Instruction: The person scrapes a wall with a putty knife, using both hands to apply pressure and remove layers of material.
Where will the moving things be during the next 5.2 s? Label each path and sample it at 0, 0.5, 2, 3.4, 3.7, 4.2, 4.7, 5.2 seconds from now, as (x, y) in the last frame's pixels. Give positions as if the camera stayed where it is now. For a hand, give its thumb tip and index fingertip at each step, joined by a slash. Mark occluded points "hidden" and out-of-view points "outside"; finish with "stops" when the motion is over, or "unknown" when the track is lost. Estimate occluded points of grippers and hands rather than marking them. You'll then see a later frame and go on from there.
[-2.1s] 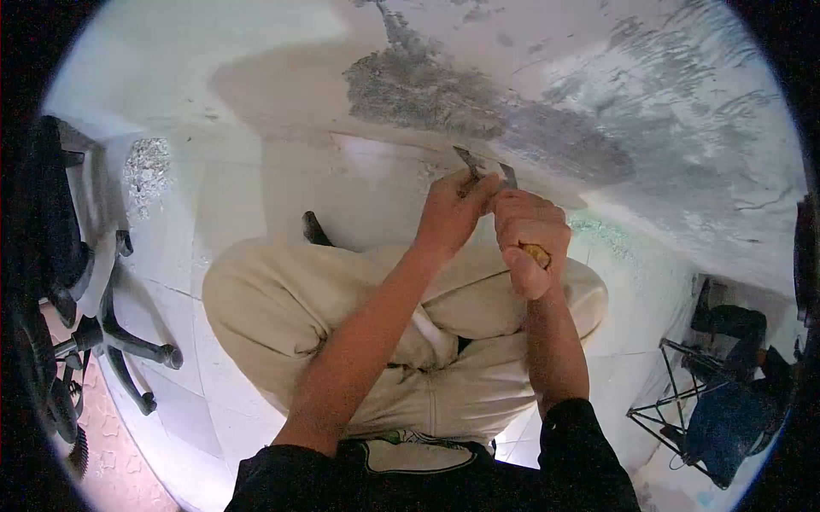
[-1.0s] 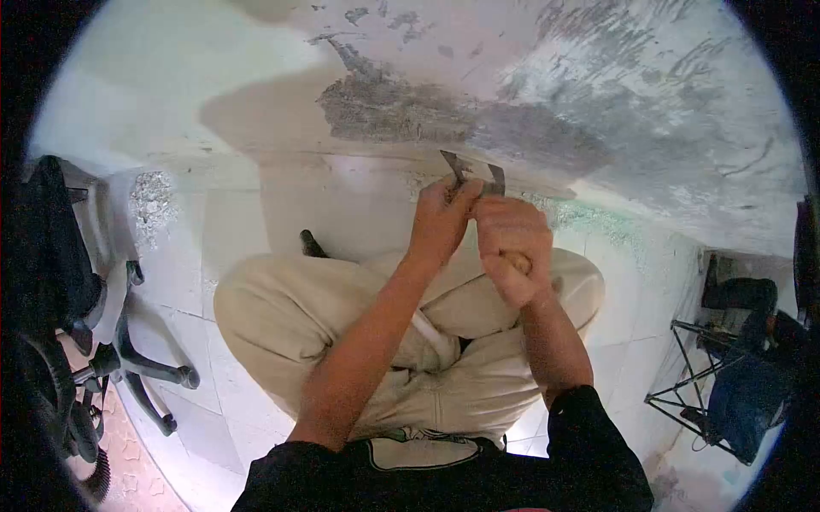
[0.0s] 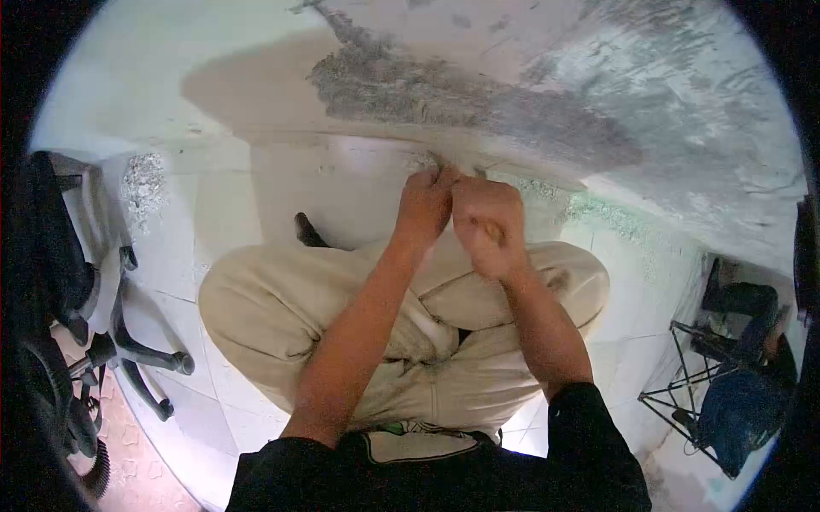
metal putty knife with yellow wooden handle: (463, 177) (477, 171) (475, 166) (447, 164) (434, 163) (439, 160) (432, 161) (430, 159)
left hand: (459, 179)/(449, 189) (475, 167)/(469, 180) (467, 168)/(457, 184) (439, 172)/(435, 184) (438, 170)/(434, 175) (433, 165)/(427, 181) (437, 165)/(430, 182) (430, 166)/(422, 178)
right hand: (456, 249)/(466, 242) (485, 252)/(497, 242) (484, 225)/(490, 227) (448, 225)/(461, 220) (439, 202)/(452, 210) (448, 232)/(456, 223) (459, 213)/(466, 217) (446, 217)/(453, 220)

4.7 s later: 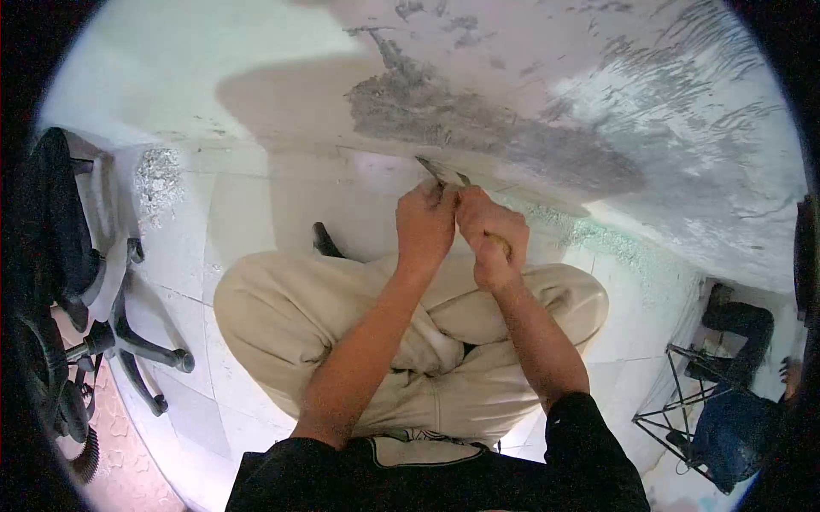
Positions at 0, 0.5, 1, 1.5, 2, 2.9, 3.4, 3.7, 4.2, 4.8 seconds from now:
metal putty knife with yellow wooden handle: (454, 183) (451, 181) (463, 182) (465, 183) (448, 179) (446, 173) (433, 171) stops
left hand: (457, 187)/(448, 202) (449, 187)/(440, 198) (456, 183)/(449, 199) (459, 188)/(449, 201) (445, 188)/(438, 201) (443, 178)/(437, 192) (433, 178)/(422, 198) (434, 177)/(427, 197) (436, 176)/(433, 191) (439, 177)/(436, 192)
right hand: (478, 234)/(482, 238) (466, 236)/(471, 240) (480, 249)/(485, 250) (472, 246)/(479, 246) (454, 229)/(459, 232) (464, 231)/(467, 236) (443, 237)/(449, 234) (456, 235)/(460, 239) (457, 238)/(463, 237) (445, 255)/(452, 248)

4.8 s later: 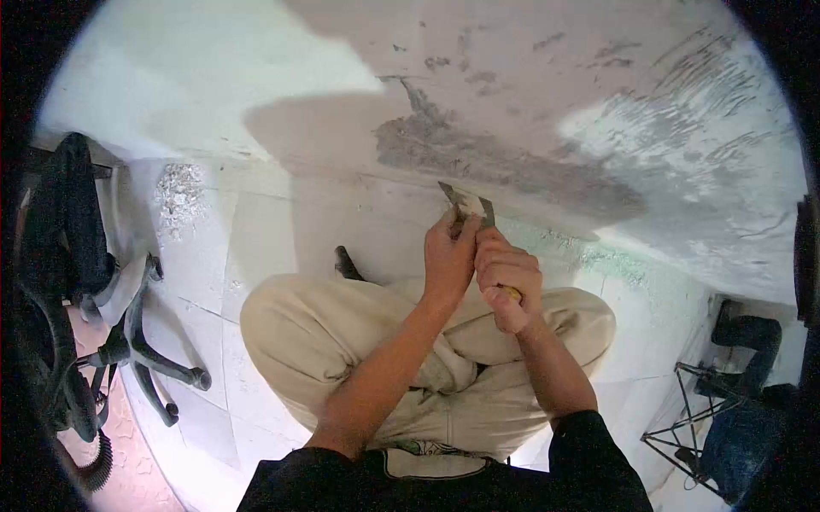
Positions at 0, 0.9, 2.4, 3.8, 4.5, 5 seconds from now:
left hand: (474, 215)/(470, 228) (476, 214)/(464, 227) (481, 214)/(472, 230) (461, 209)/(453, 225) (468, 221)/(463, 232) (484, 215)/(471, 200)
right hand: (485, 294)/(489, 287) (491, 290)/(497, 283) (483, 288)/(491, 286) (486, 272)/(486, 273) (478, 270)/(481, 272) (525, 267)/(509, 280)

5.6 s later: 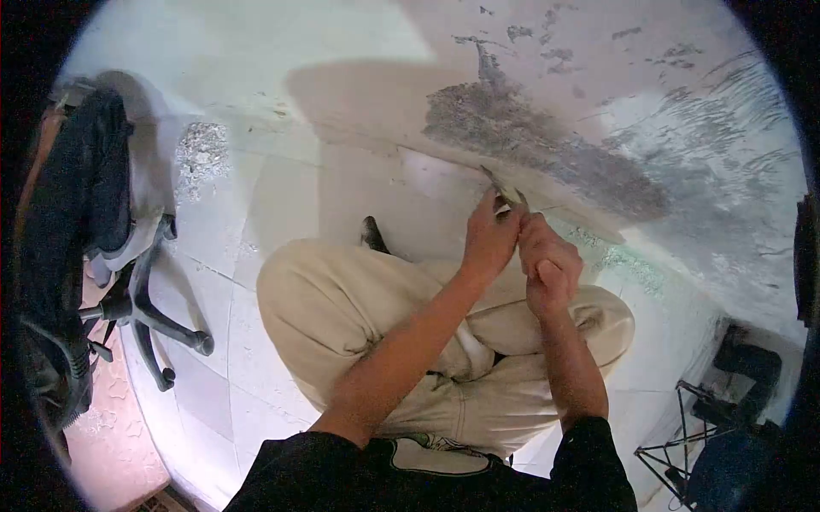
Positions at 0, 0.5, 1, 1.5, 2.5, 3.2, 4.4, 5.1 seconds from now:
metal putty knife with yellow wooden handle: (514, 198) (547, 210) (551, 207) (534, 209) (543, 204) (540, 205) (503, 186) (517, 191)
left hand: (518, 206)/(509, 195) (545, 216)/(533, 214) (547, 220)/(539, 230) (525, 225)/(524, 219) (536, 214)/(527, 229) (529, 213)/(523, 235) (503, 186)/(497, 202) (522, 215)/(513, 201)
right hand: (551, 260)/(535, 269) (563, 277)/(552, 276) (565, 281)/(557, 282) (564, 260)/(547, 264) (560, 283)/(551, 280) (538, 286)/(537, 281) (514, 256)/(514, 256) (518, 274)/(516, 273)

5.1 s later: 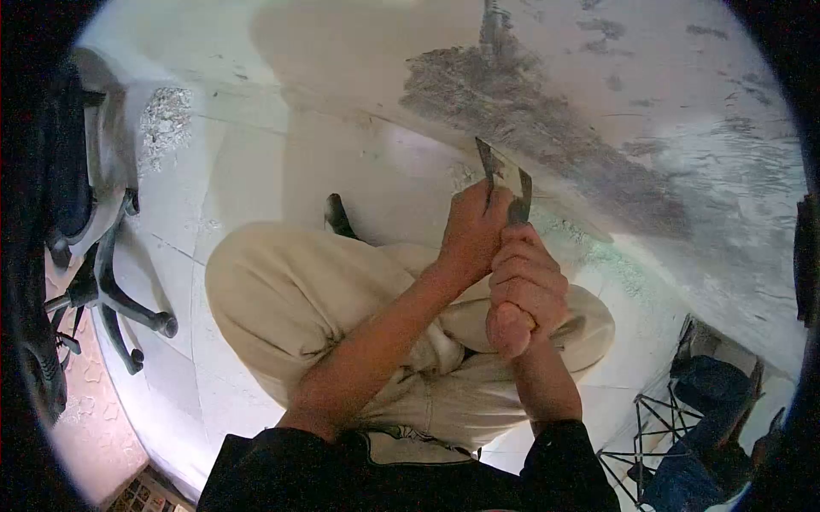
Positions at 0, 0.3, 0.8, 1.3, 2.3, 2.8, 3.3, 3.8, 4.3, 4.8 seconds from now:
metal putty knife with yellow wooden handle: (511, 189) (493, 180) (493, 182) (487, 177) (488, 174) (492, 178) (485, 171) (482, 169) (469, 174) (517, 200)
left hand: (513, 214)/(504, 196) (499, 211)/(488, 194) (493, 210)/(484, 192) (492, 202)/(481, 180) (489, 191)/(480, 183) (487, 190)/(481, 180) (485, 173)/(476, 185) (482, 182)/(477, 175) (461, 167)/(459, 177) (490, 208)/(492, 190)
right hand: (504, 303)/(500, 293) (509, 266)/(500, 268) (508, 264)/(499, 258) (492, 250)/(492, 245) (510, 270)/(497, 263) (520, 269)/(504, 262) (530, 247)/(510, 251) (517, 239)/(502, 246) (482, 215)/(476, 225) (506, 271)/(509, 264)

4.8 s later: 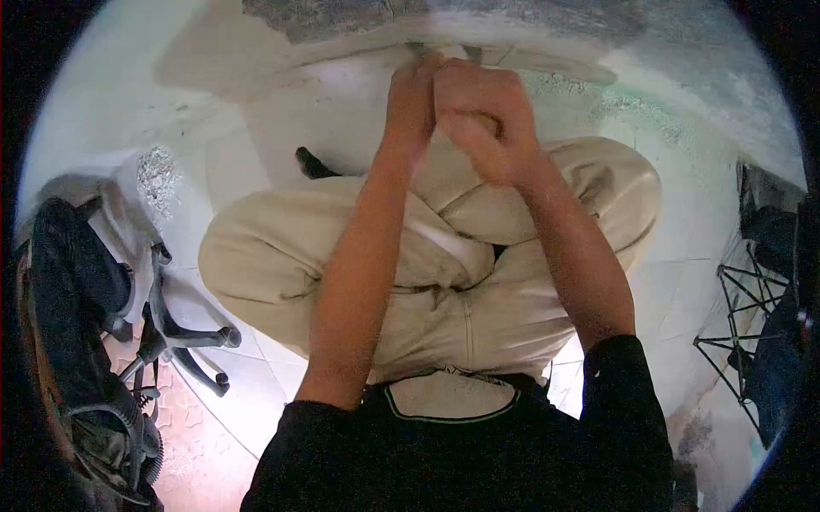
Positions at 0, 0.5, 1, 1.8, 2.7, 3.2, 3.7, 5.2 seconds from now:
metal putty knife with yellow wooden handle: (447, 56) (452, 49) (448, 49) (426, 57) (448, 43) (454, 45) (466, 53) (460, 44)
left hand: (444, 84)/(437, 66) (448, 66)/(454, 58) (450, 74)/(443, 61) (467, 88)/(454, 74) (466, 74)/(455, 60) (470, 74)/(469, 57) (483, 93)/(484, 80) (481, 68)/(466, 63)
right hand: (442, 122)/(454, 117) (439, 145)/(450, 131) (432, 126)/(452, 124) (421, 103)/(436, 106) (449, 128)/(473, 130) (425, 108)/(461, 111) (460, 101)/(483, 115) (449, 122)/(478, 128)

